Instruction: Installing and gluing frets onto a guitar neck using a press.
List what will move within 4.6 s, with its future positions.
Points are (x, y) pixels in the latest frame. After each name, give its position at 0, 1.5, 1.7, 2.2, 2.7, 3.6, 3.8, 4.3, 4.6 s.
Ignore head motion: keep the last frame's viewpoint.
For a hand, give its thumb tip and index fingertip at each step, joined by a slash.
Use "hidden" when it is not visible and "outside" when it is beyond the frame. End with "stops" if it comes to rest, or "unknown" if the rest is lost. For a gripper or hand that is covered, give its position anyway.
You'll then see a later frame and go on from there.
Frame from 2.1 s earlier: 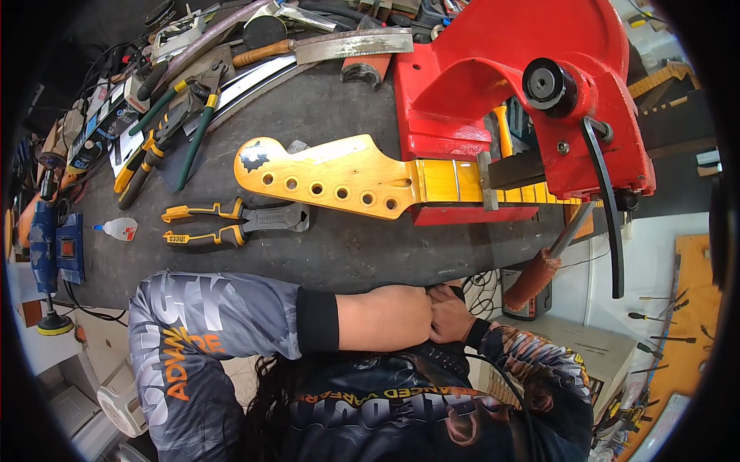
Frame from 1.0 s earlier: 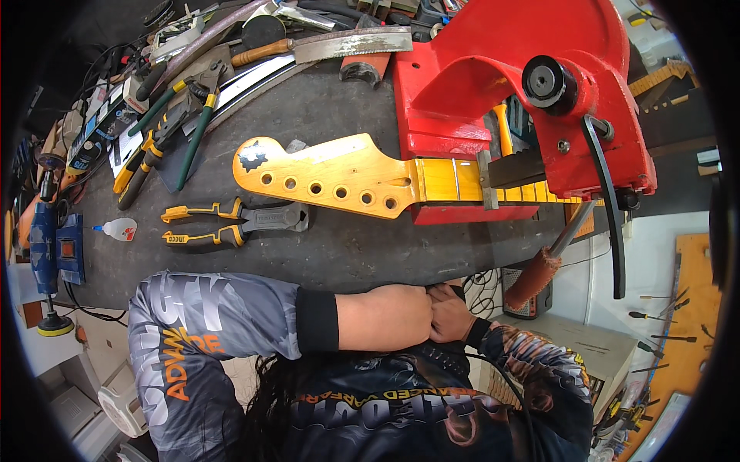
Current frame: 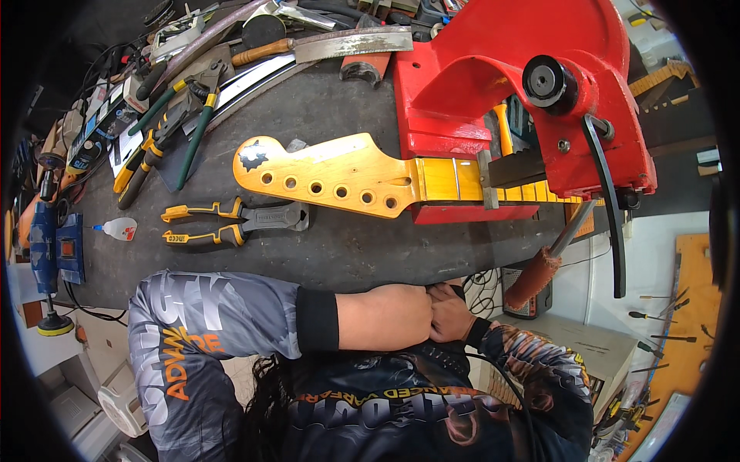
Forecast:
steel press lever with brown grip: (555, 249) (555, 249) (555, 249) (555, 249) (555, 249) (573, 215) (577, 218) (592, 231) (597, 238)
black L-shaped hex key: (610, 198) (610, 198) (610, 198) (610, 198) (610, 198) (601, 122) (546, 79) (467, 70) (483, 75)
left hand: (403, 330)/(397, 321) (401, 330)/(399, 322) (402, 330)/(399, 322) (403, 329)/(398, 322) (461, 304)/(493, 314) (569, 145)/(571, 116) outside/(526, 30) outside/(465, 46) outside/(461, 37)
right hand: (423, 325)/(416, 309) (423, 325)/(415, 308) (423, 325)/(415, 309) (423, 323)/(416, 308) (508, 277)/(505, 267) (498, 239)/(511, 230) (499, 240)/(510, 231) stops

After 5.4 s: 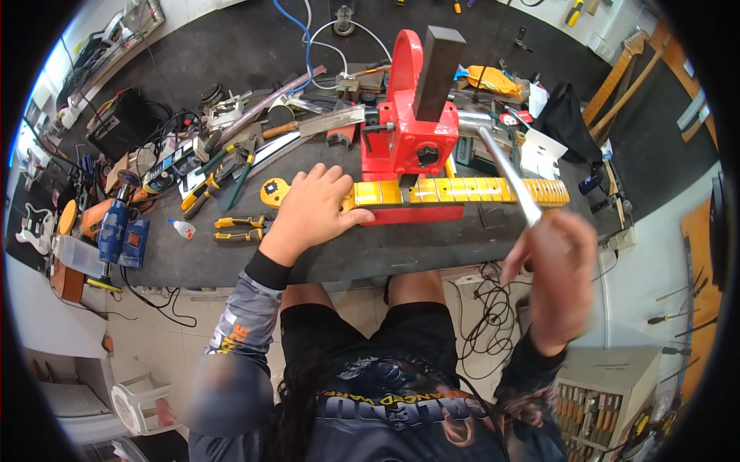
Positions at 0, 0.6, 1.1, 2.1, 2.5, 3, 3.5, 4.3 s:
yellow maple guitar neck: (425, 192) (427, 190) (417, 188) (396, 277) (399, 280) (397, 282) (395, 282) (383, 275)
steel press lever with brown grip: (520, 194) (485, 126) (481, 119) stops
left hand: (370, 221)/(342, 193) (362, 236)/(334, 194) (357, 234)/(333, 196) (256, 302)/(263, 268) (250, 306)/(258, 268) (249, 307)/(256, 270) (250, 305)/(256, 269) (254, 300)/(256, 271)
right hand: (548, 240)/(542, 193) (456, 130)/(449, 118) (494, 197)/(495, 172) (525, 304)/(531, 269) (517, 306)/(524, 270) (509, 304)/(518, 268) (513, 304)/(514, 265) (466, 291)/(471, 264)

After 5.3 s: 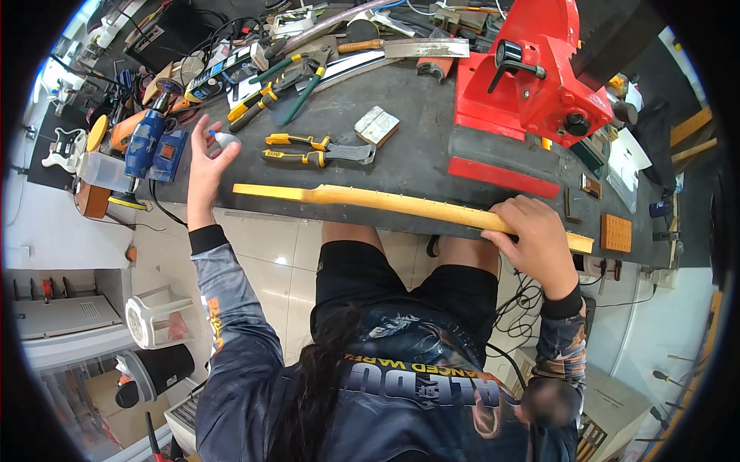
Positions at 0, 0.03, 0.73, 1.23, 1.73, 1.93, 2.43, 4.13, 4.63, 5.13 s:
small white glue bottle with blue tip: (227, 142) (227, 141) (234, 140) (323, 183) (325, 192) stops
left hand: (226, 139)/(203, 119) (237, 142)/(213, 118) (248, 146)/(235, 123) (342, 201)/(322, 169) (344, 207)/(323, 183) stops

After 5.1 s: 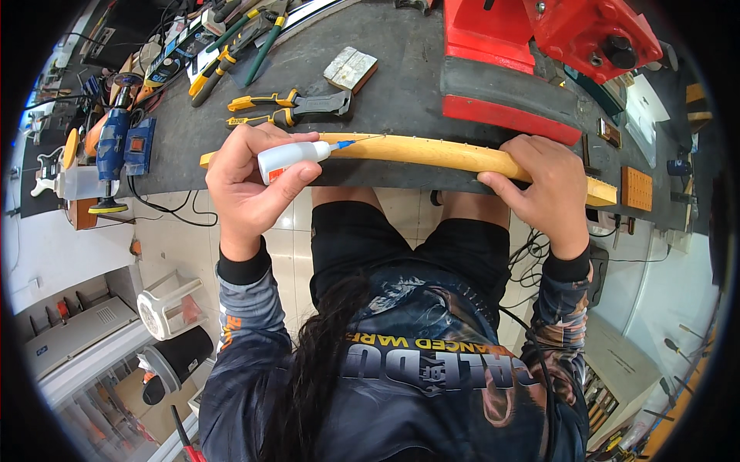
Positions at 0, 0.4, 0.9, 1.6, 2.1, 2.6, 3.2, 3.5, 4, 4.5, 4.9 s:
yellow maple guitar neck: (416, 150) (416, 150) (416, 150) (417, 150) (416, 150) (416, 150) (415, 152) (412, 160) (402, 168) (399, 181) (398, 192)
small white glue bottle with blue tip: (293, 157) (294, 157) (292, 156) (292, 156) (292, 156) (292, 155) (219, 131) (177, 135) (173, 159) (180, 171) (182, 173)
left hand: (317, 168)/(292, 151) (317, 168)/(292, 149) (317, 165)/(290, 151) (316, 166)/(289, 150) (315, 167)/(290, 149) (315, 167)/(291, 148) (215, 143)/(224, 136) (167, 145)/(183, 136) (165, 161)/(179, 152) (178, 173)/(184, 166) (179, 175)/(186, 167)
right hand: (485, 177)/(513, 159) (484, 178)/(512, 158) (486, 178)/(513, 158) (486, 177)/(512, 159) (485, 177)/(512, 158) (485, 177)/(513, 159) (486, 180)/(513, 161) (488, 185)/(512, 168) (490, 194)/(511, 173) (498, 215)/(503, 179) (496, 222)/(503, 182)

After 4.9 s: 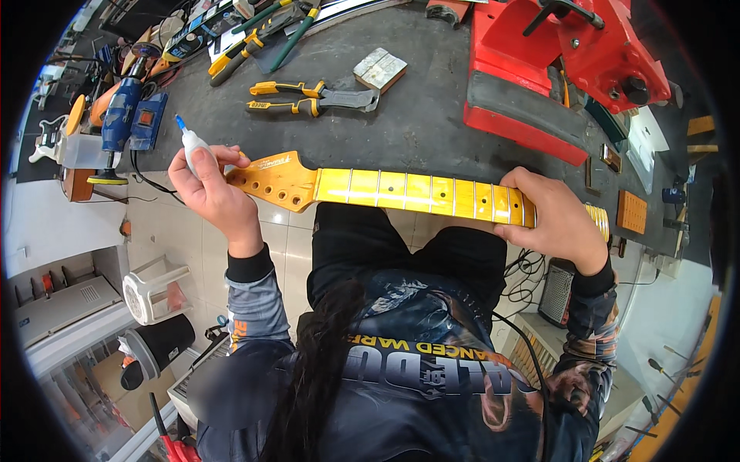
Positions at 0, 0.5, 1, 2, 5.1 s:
yellow maple guitar neck: (416, 193) (417, 194) (430, 156) (428, 165) (427, 164)
small white glue bottle with blue tip: (195, 150) (196, 144) (211, 123) (314, 169) (318, 165)
left hand: (192, 151)/(199, 145) (190, 145)/(201, 140) (193, 146)/(210, 117) (330, 185)/(313, 161) (333, 176)/(315, 162)
right hand: (502, 231)/(511, 194) (496, 234)/(508, 194) (503, 185)/(520, 165) (494, 190)/(511, 168) (495, 189)/(510, 166)

